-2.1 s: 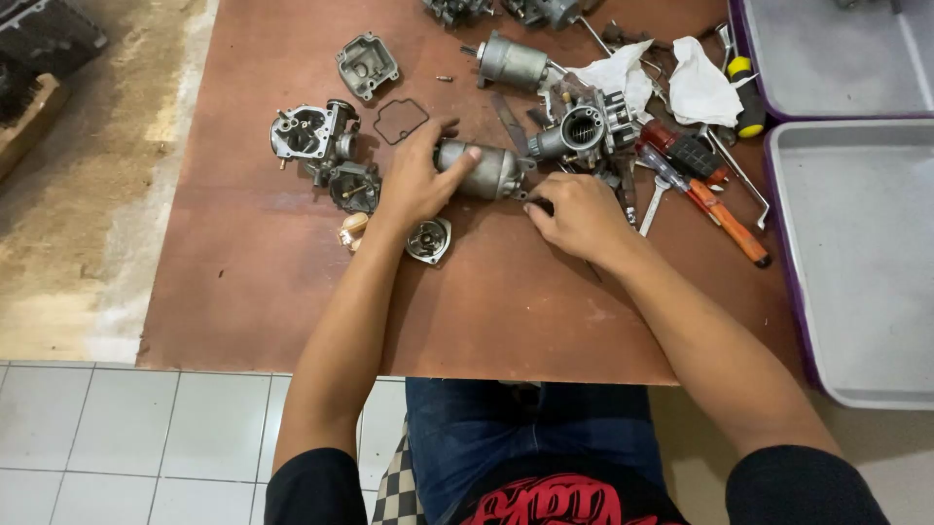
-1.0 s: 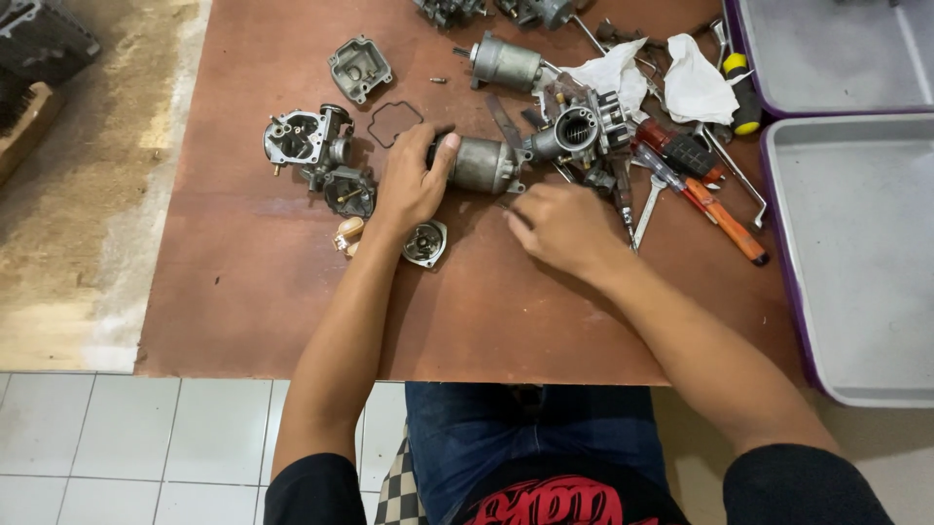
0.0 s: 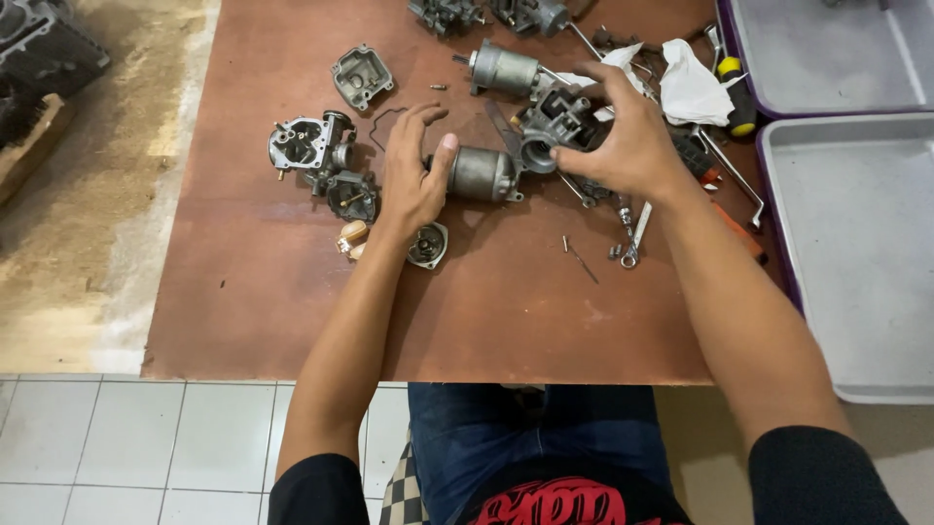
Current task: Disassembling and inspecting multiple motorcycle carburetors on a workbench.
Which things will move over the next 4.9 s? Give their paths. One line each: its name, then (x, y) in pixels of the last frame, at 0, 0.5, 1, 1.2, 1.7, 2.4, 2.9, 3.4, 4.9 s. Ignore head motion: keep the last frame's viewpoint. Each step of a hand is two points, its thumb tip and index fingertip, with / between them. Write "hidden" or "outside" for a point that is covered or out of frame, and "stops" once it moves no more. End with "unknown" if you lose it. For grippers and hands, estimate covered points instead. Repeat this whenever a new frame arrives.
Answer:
carburetor body with black float: (559, 125) (545, 125) (547, 125) (543, 127) (540, 134) (534, 130) (532, 129) (532, 135) (532, 156)
left hand: (449, 139)/(445, 112) (516, 150)/(490, 83) (554, 133)/(542, 76) (536, 134)/(540, 82) (528, 105)/(541, 87) (526, 110)/(531, 91) (521, 109)/(527, 92) (521, 117)/(527, 99) (521, 141)/(523, 127)
right hand: (560, 157)/(580, 69) (564, 157)/(550, 84) (565, 156)/(550, 93) (559, 154)/(552, 99) (555, 155)/(555, 115) (599, 195)/(585, 188) (570, 229)/(562, 222) (622, 202)/(615, 190) (524, 252)/(518, 199)

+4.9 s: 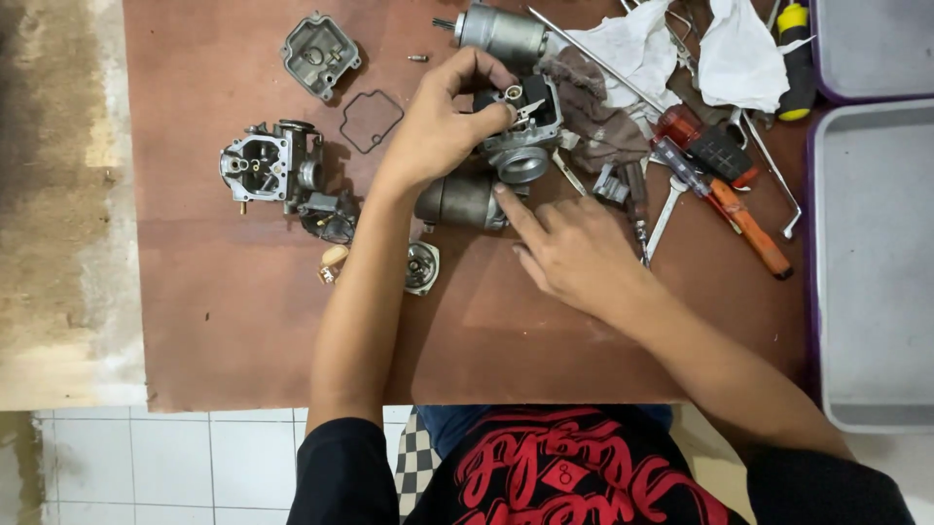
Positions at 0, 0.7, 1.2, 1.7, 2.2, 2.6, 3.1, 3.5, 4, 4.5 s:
carburetor body with black float: (520, 128) (519, 129) (503, 140) (517, 151) (511, 151) stops
gray metal float bowl: (320, 57) (320, 57) (320, 57) (291, 83) (302, 89) stops
left hand: (503, 115)/(503, 94) (504, 114)/(503, 93) (492, 120)/(497, 85) (509, 131)/(482, 68) (507, 135)/(489, 80) (498, 136)/(492, 101) (500, 137)/(496, 118) stops
right hand: (516, 243)/(505, 181) (525, 247)/(510, 210) (480, 102)/(464, 81) (342, 90)/(332, 70) (348, 97)/(343, 81) (343, 84)/(339, 76) (353, 89)/(342, 79) (347, 85)/(345, 83) (338, 76)/(347, 70) (327, 73)/(346, 67)

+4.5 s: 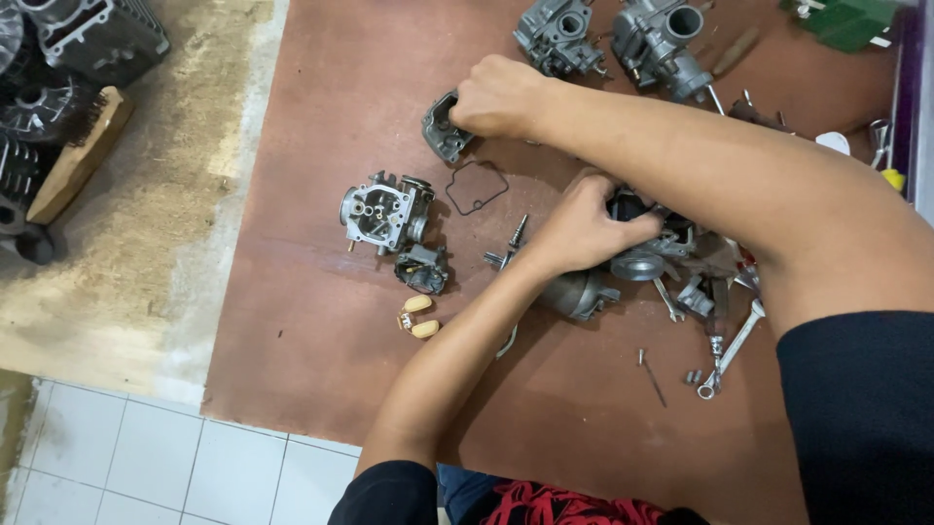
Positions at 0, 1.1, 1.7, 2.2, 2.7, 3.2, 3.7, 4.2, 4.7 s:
thin metal float pin: hidden hidden (726, 145) (701, 255) stops
left hand: (648, 223)/(642, 195) (652, 223)/(646, 205) (649, 224)/(642, 213) (653, 225)/(647, 207) (657, 223)/(647, 206) (656, 223)/(647, 204) (661, 219)/(649, 183) (640, 196)/(654, 180) (647, 219)/(651, 180)
right hand: (473, 111)/(490, 110) (569, 75)/(563, 57) (746, 159)/(739, 142) (721, 261)/(714, 255) (718, 260)/(719, 256) (723, 258)/(721, 254) (715, 258)/(714, 254) stops

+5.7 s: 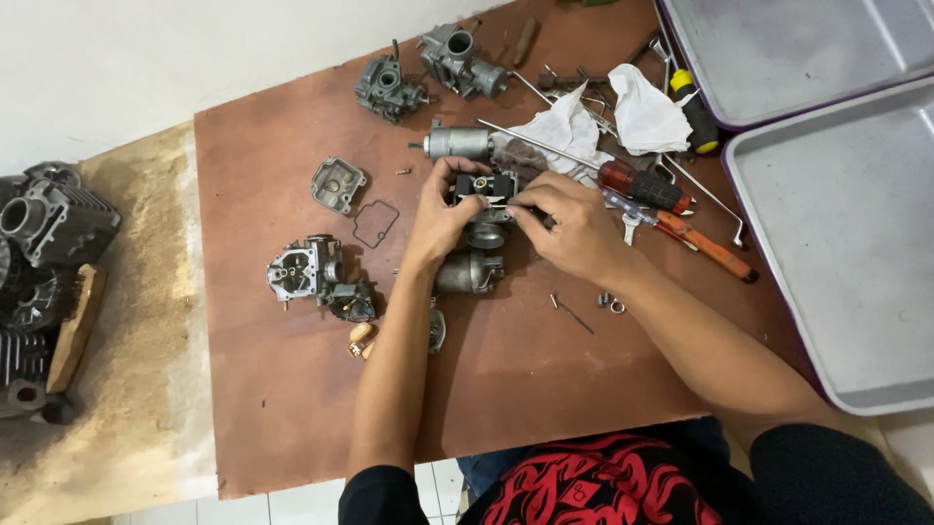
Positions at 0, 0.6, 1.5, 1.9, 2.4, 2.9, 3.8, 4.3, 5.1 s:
carburetor body with black float: (486, 204) (485, 203) (487, 201) (486, 202) (486, 204) (489, 200) (504, 198) stops
thin metal float pin: (501, 206) (500, 202) (502, 201) (499, 204) (497, 204) (504, 198) (523, 185) (517, 189) (516, 190)
left hand: (484, 200)/(474, 169) (482, 202)/(477, 166) (481, 201)/(477, 166) (484, 202)/(478, 166) (484, 203)/(480, 168) (462, 184)/(479, 161) (490, 179)/(485, 162) (497, 186)/(484, 164) (496, 189)/(486, 162)
right hand: (514, 204)/(513, 203) (513, 202)/(514, 199) (515, 202)/(516, 199) (515, 202)/(515, 202) (510, 206)/(512, 202) (519, 199)/(518, 196) (535, 184)/(532, 180) (530, 189)/(528, 187) (530, 191)/(527, 189)

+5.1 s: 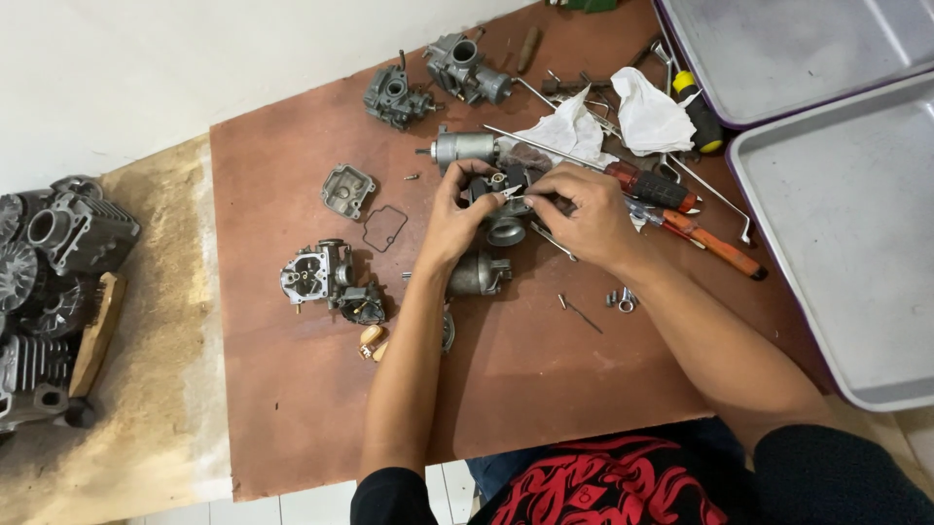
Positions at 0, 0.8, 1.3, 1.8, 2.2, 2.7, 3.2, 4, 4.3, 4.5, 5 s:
left hand: (500, 196)/(490, 171) (504, 200)/(490, 172) (507, 197)/(492, 170) (505, 192)/(488, 170) (504, 188)/(480, 169) (497, 182)/(471, 172) (477, 171)/(475, 168) (471, 174)/(476, 165) (450, 170)/(470, 174) (454, 167)/(470, 174) (482, 178)/(469, 171)
right hand: (533, 197)/(530, 195) (532, 198)/(530, 198) (525, 197)/(528, 199) (517, 204)/(532, 188) (492, 217)/(526, 176) (494, 202)/(517, 168) (492, 195)/(516, 168) (494, 194)/(523, 168) (493, 190)/(516, 167) (493, 190)/(513, 169) (505, 186)/(516, 170)

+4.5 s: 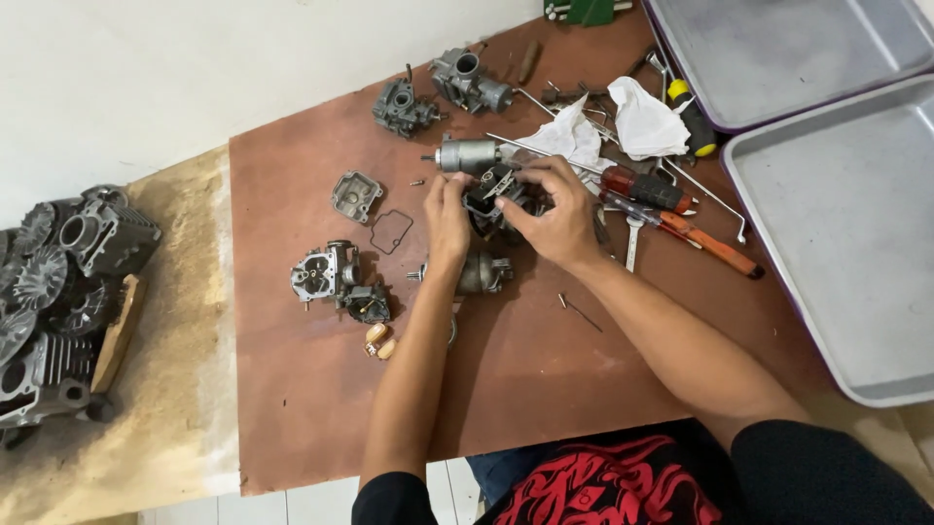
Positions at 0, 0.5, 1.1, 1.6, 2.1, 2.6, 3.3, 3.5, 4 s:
carburetor body with black float: (498, 200) (499, 200) (500, 204) (499, 204) (499, 198) (501, 198) (502, 212) (501, 219) (499, 221)
left hand: (459, 176)/(474, 183) (486, 187)/(474, 181) (477, 182)/(477, 181) (457, 180)/(476, 174) (476, 188)/(478, 172) (475, 188)/(478, 171) stops
right hand: (496, 197)/(514, 177) (507, 194)/(518, 179) (507, 190)/(521, 181) (511, 188)/(522, 182) (510, 199)/(521, 179) (515, 195)/(522, 180) (513, 232)/(523, 169) (510, 244)/(518, 186) (514, 236)/(518, 192)

